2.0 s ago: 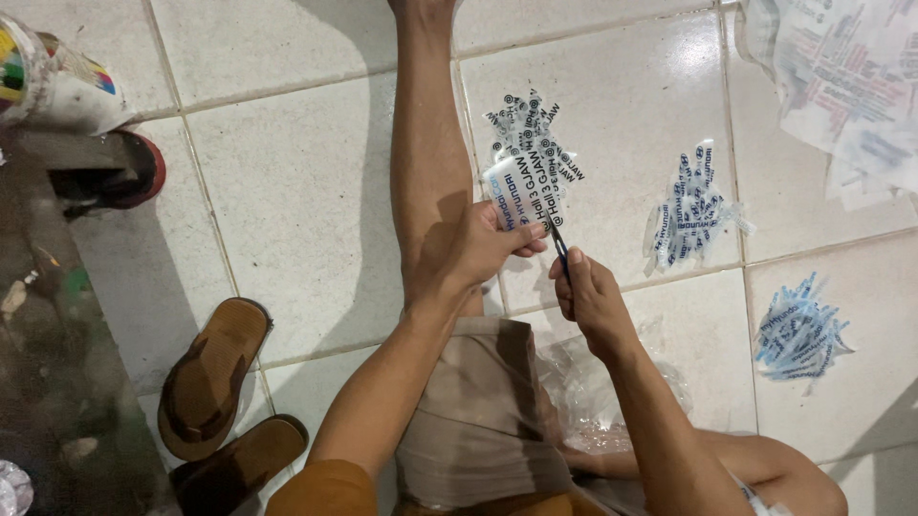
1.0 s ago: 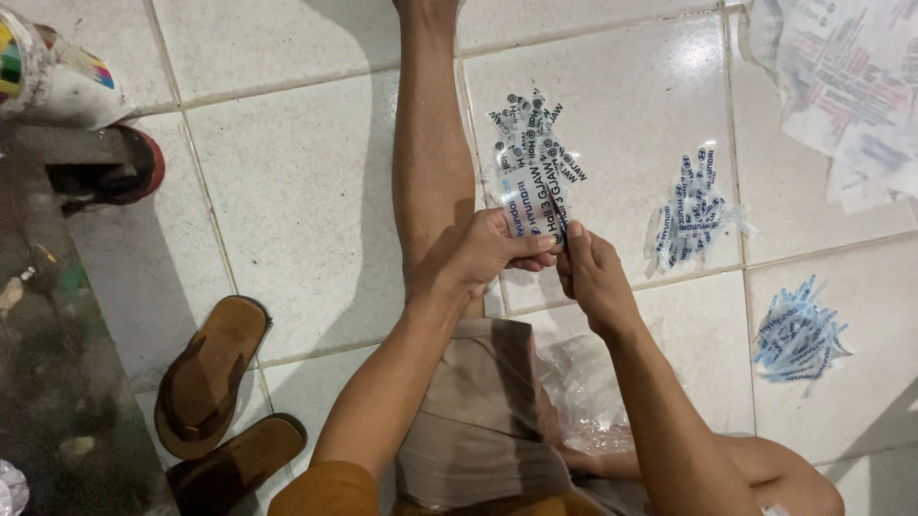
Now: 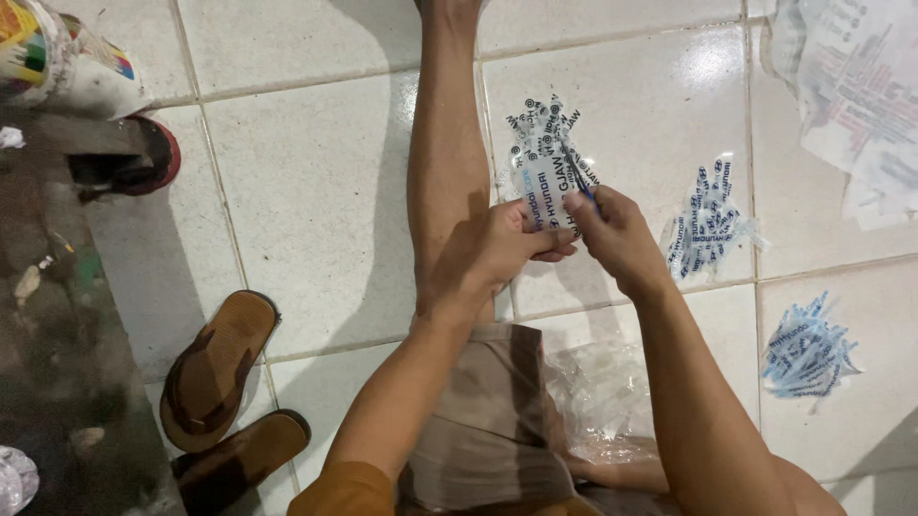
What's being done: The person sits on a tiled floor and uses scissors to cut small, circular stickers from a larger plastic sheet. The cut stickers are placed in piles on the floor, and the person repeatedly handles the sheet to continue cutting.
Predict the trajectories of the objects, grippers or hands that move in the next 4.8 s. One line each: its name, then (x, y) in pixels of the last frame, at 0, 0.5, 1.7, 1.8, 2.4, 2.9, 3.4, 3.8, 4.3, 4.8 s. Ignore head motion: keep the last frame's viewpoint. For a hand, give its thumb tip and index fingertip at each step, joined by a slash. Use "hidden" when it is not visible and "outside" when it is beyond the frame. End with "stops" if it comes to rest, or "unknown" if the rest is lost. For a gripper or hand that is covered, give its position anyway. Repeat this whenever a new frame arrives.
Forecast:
blue-handled snip scissors: (581, 178) (603, 258) (575, 230) (574, 225) (568, 169) (609, 218) (589, 266) (593, 266) (590, 265) (587, 261)
small printed sticker sheet: (549, 192) (548, 197) (551, 206) (551, 206) (548, 205) (569, 209) (561, 202) (559, 205) (564, 211) (567, 212)
left hand: (576, 235)/(564, 222) (564, 225)/(553, 217) (574, 240)/(566, 230) (572, 238)/(564, 228) (567, 237)/(563, 219) (571, 241)/(560, 209) (567, 237)/(552, 205) (566, 236)/(558, 206) stops
right hand: (569, 191)/(570, 214) (621, 257)/(587, 279) (592, 233)/(570, 267) (587, 226)/(567, 262) (582, 165)/(562, 202) (616, 234)/(593, 245) (609, 266)/(579, 291) (615, 267)/(586, 292) (607, 264)/(579, 287) (607, 258)/(575, 286)

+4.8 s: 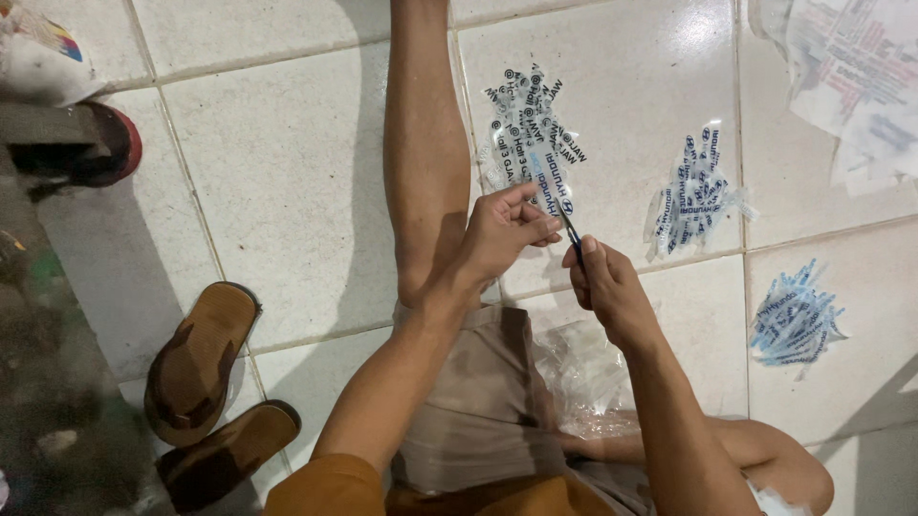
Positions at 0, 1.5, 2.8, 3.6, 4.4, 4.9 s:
blue-handled snip scissors: (574, 238) (587, 227) (697, 262) (731, 282) (735, 340) (716, 362)
small printed sticker sheet: (552, 188) (574, 206) (689, 245) (711, 255) (721, 300) (685, 369)
left hand: (558, 222)/(544, 188) (570, 204)/(565, 211) (684, 248)/(676, 251) (705, 250)/(699, 249) (726, 310)/(718, 306) (703, 361)/(702, 359)
right hand: (593, 235)/(562, 265) (609, 228)/(574, 256) (719, 256)/(679, 283) (713, 279)/(708, 287) (764, 348)/(712, 354) (747, 370)/(694, 388)

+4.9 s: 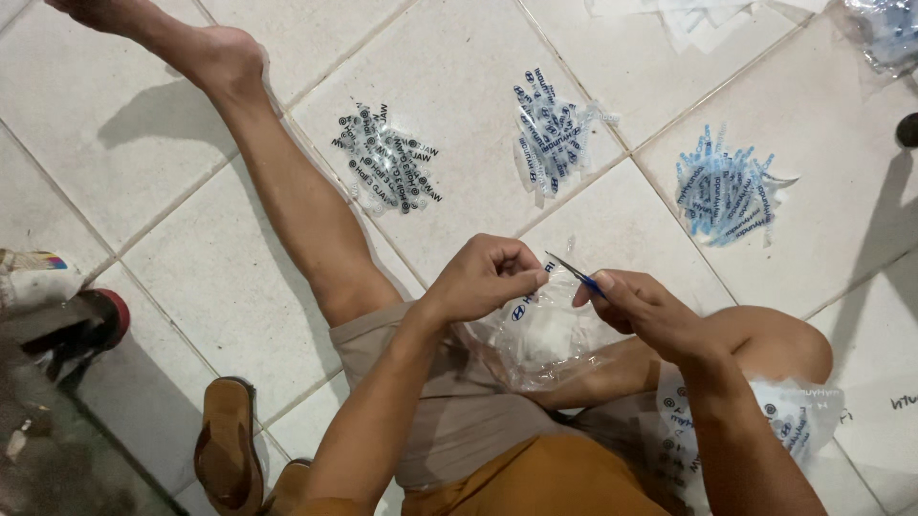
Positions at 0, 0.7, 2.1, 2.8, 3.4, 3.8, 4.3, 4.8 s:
blue-handled snip scissors: (577, 274) (583, 329) (676, 354) outside (853, 496) (820, 476) (840, 472) hidden
small printed sticker sheet: (531, 294) (544, 351) (541, 155) hidden hidden hidden hidden hidden
translucent Hyundai sticker sheet: hidden hidden hidden hidden (770, 459) (770, 459) (770, 476) (719, 468)
left hand: (540, 280)/(544, 279) (562, 341)/(562, 340) (557, 132)/(550, 140) (523, 306)/(519, 305) (767, 465)/(764, 410) (769, 453)/(752, 402) (785, 470)/(785, 461) (710, 447)/(714, 436)
right hand: (601, 269)/(574, 305) (608, 330)/(587, 367) (698, 353)/(652, 369) outside (834, 483)/(821, 468) (805, 465)/(794, 453) (810, 456)/(815, 451) (733, 457)/(733, 444)

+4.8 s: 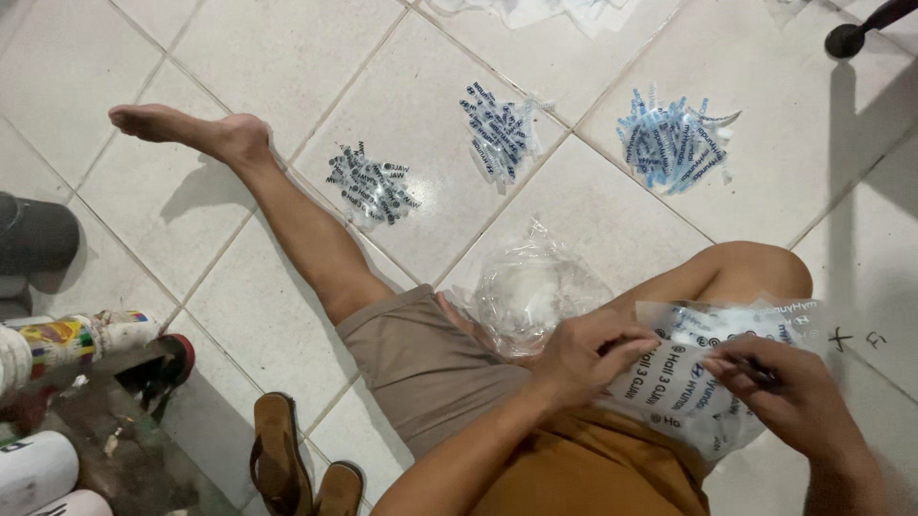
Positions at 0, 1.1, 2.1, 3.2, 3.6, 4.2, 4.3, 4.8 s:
blue-handled snip scissors: hidden (611, 284) (571, 302) (557, 312) (552, 312) (546, 324) stops
translucent Hyundai sticker sheet: (688, 380) (533, 312) (490, 280) (493, 291) (495, 303) (494, 326) (495, 332) (505, 376)
left hand: (650, 346)/(655, 338) (526, 335)/(533, 352) (514, 300)/(521, 309) (517, 312)/(528, 327) (519, 327)/(525, 344) (515, 354)/(518, 368) (513, 360)/(516, 375) (498, 413)/(504, 414)
right hand: (711, 373)/(712, 363) (569, 290)/(570, 288) (586, 297)/(547, 290) (574, 315)/(547, 333) (569, 317)/(543, 340) (560, 328)/(549, 356) (558, 324)/(550, 360) (525, 354)/(521, 331)

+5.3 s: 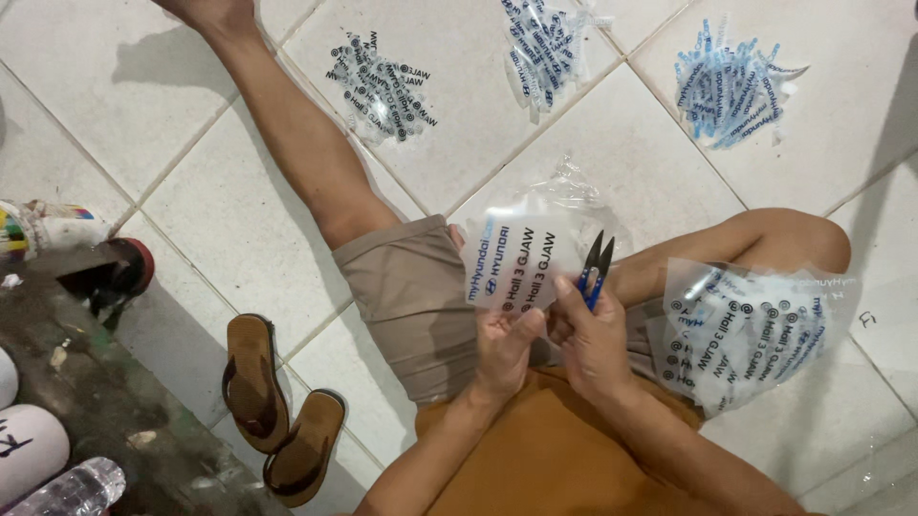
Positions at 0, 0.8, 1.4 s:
blue-handled snip scissors: (594, 271) (571, 285) (570, 285)
left hand: (546, 304)/(534, 264) (532, 274)/(524, 260) (537, 282)/(538, 278)
right hand: (558, 275)/(567, 292) (586, 287)/(552, 307) (587, 287)/(561, 313)

